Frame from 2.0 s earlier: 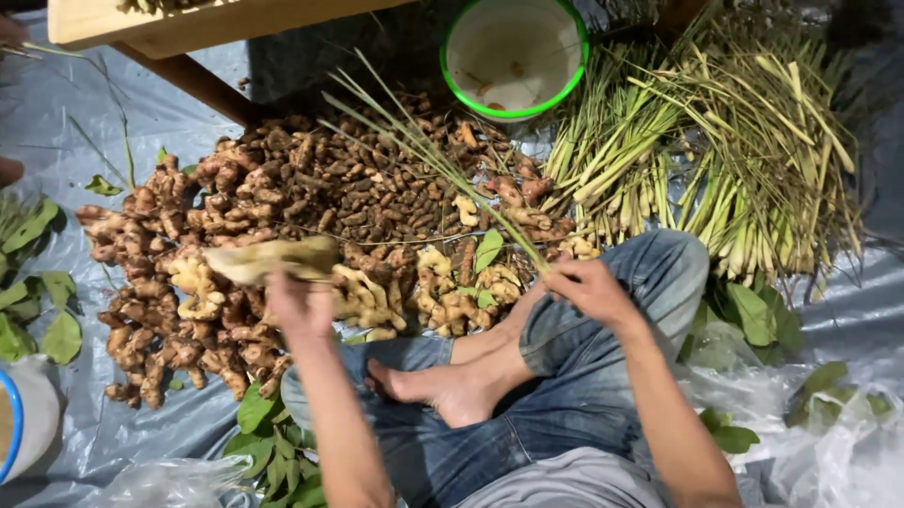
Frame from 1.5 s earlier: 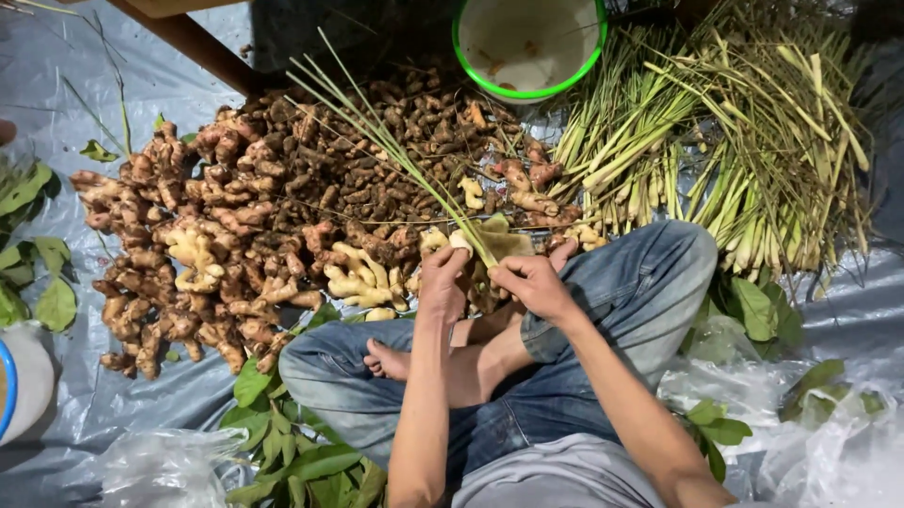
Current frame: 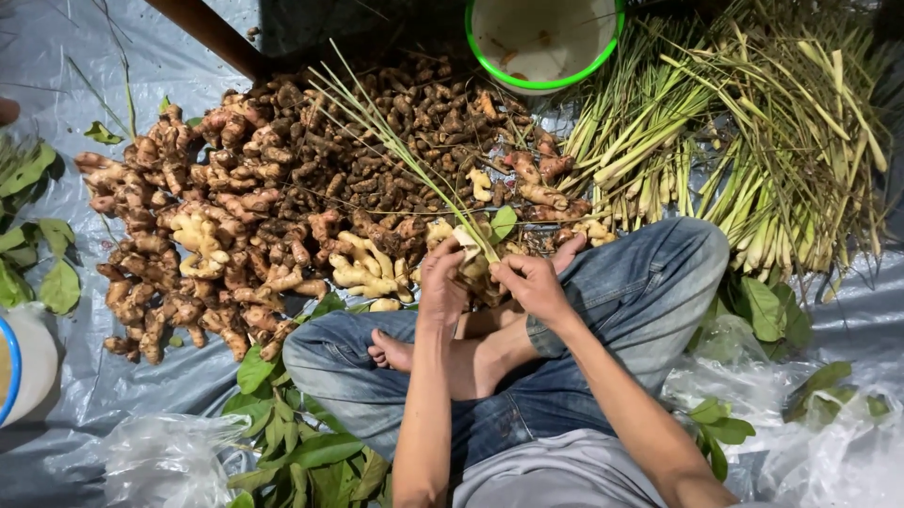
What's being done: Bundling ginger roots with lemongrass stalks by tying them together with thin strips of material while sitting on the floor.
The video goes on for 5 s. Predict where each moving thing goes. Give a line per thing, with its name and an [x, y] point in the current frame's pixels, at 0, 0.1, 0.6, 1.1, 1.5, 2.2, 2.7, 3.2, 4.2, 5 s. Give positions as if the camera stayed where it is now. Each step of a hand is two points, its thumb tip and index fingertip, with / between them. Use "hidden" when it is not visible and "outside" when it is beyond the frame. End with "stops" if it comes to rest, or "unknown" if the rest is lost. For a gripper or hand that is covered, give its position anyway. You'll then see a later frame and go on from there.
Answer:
lemongrass stalk: [427, 181] [428, 184] [423, 200] [433, 190] [431, 197] [436, 197] [445, 192] [441, 194] [422, 201] [443, 206]
left hand: [464, 250]/[462, 240] [458, 251]/[455, 235] [457, 235]/[452, 230] [475, 241]/[463, 236] [471, 238]/[468, 238] [470, 234]/[472, 231] [478, 234]/[482, 234] [473, 233]/[479, 238] [468, 241]/[467, 230] [483, 252]/[484, 241]
right hand: [489, 264]/[496, 288] [490, 265]/[497, 288] [486, 262]/[485, 272] [482, 262]/[482, 260] [481, 260]/[479, 255] [481, 253]/[484, 252] [485, 248]/[489, 250] [486, 246]/[490, 249] [505, 236]/[502, 237] [491, 242]/[497, 243]

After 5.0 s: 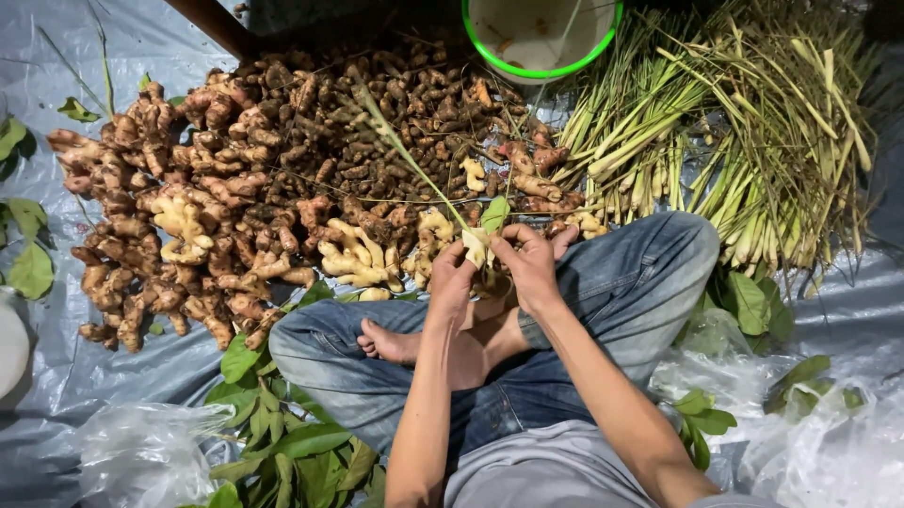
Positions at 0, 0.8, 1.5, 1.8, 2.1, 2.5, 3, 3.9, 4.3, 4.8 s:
lemongrass stalk: [441, 196] [453, 187] [398, 207] [413, 204] [424, 193] [416, 205] [403, 212] [629, 65] outside outside
stained beige cloth: [480, 257] [485, 256] [456, 248] [472, 245] [468, 245] [464, 235] [393, 191] [175, 128] [286, 142] [393, 212]
left hand: [481, 243]/[481, 232] [484, 252]/[485, 240] [469, 252]/[465, 237] [469, 256]/[470, 243] [471, 255]/[470, 242] [439, 228]/[441, 218] [367, 189]/[361, 177] [135, 127]/[112, 110] [257, 138]/[255, 110] [373, 226]/[379, 207]
right hand: [489, 233]/[495, 235] [505, 213]/[507, 221] [482, 263]/[477, 268] [480, 259]/[479, 267] [477, 259]/[475, 258] [475, 268]/[478, 270] [510, 272]/[507, 270] [696, 142]/[687, 126] [595, 7]/outside outside

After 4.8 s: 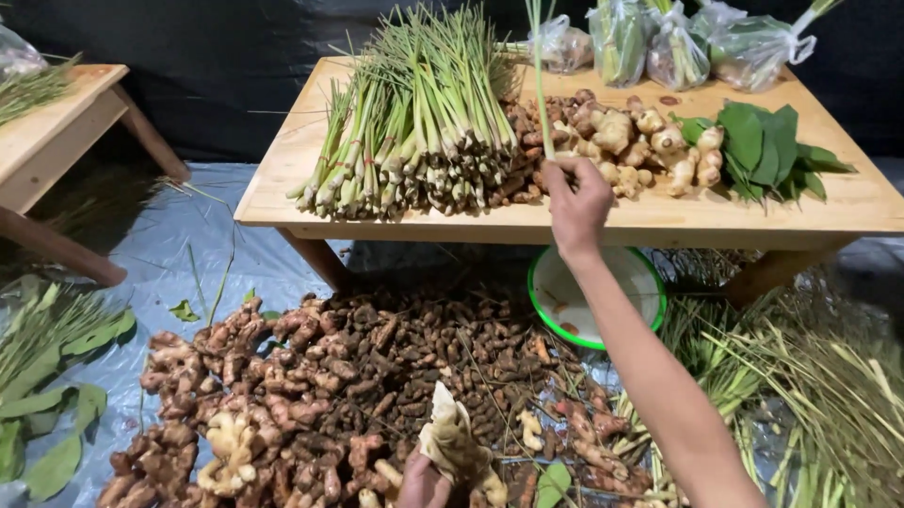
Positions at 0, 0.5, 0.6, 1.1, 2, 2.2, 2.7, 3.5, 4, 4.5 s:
lemongrass stalk: [541, 92] [490, 87] [495, 95] hidden hidden hidden hidden hidden hidden hidden
stained beige cloth: [452, 437] [451, 393] [455, 390] [497, 435] [519, 482] [506, 477] [499, 470] [500, 473] stops
left hand: [431, 450]/[440, 429] [424, 390]/[440, 368] [407, 379]/[440, 360] [462, 427]/[475, 408] [484, 469]/[496, 454] [475, 464]/[488, 447] [473, 461]/[485, 447] [471, 468]/[482, 453] [469, 467]/[482, 454] [476, 468]/[489, 454]
right hand: [545, 169]/[545, 167] [510, 137]/[509, 130] [523, 144]/[524, 131] [652, 473]/[668, 503] outside [652, 423]/[654, 406] [677, 383]/[741, 412] [664, 411]/[725, 412] [675, 421]/[734, 405] [698, 419]/[737, 422]

